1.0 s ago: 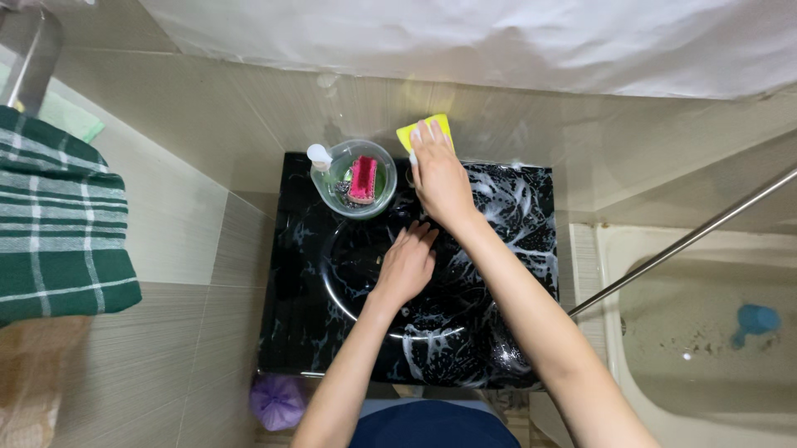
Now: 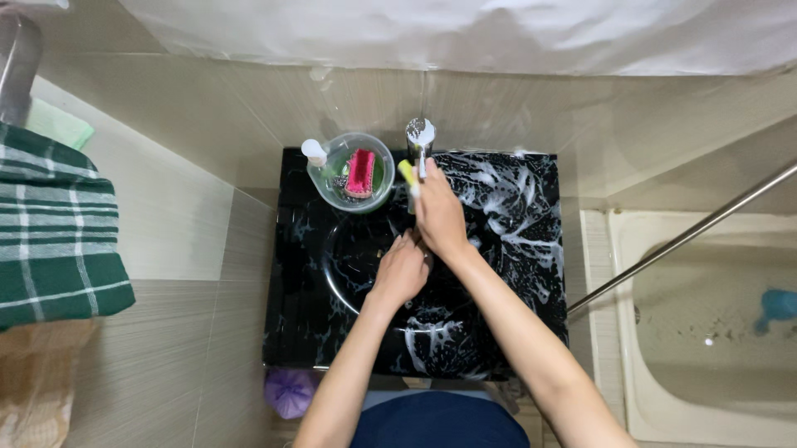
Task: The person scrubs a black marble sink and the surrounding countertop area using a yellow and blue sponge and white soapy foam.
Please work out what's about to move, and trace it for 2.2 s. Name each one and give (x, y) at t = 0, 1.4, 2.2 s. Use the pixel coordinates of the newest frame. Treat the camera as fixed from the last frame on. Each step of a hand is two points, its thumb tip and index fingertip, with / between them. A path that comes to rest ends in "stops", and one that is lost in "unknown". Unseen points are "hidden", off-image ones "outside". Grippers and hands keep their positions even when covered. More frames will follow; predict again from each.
yellow and blue sponge: (408, 174) (423, 180) (438, 146)
right hand: (420, 193)/(418, 173) (446, 167)/(433, 165) (441, 151)/(428, 148)

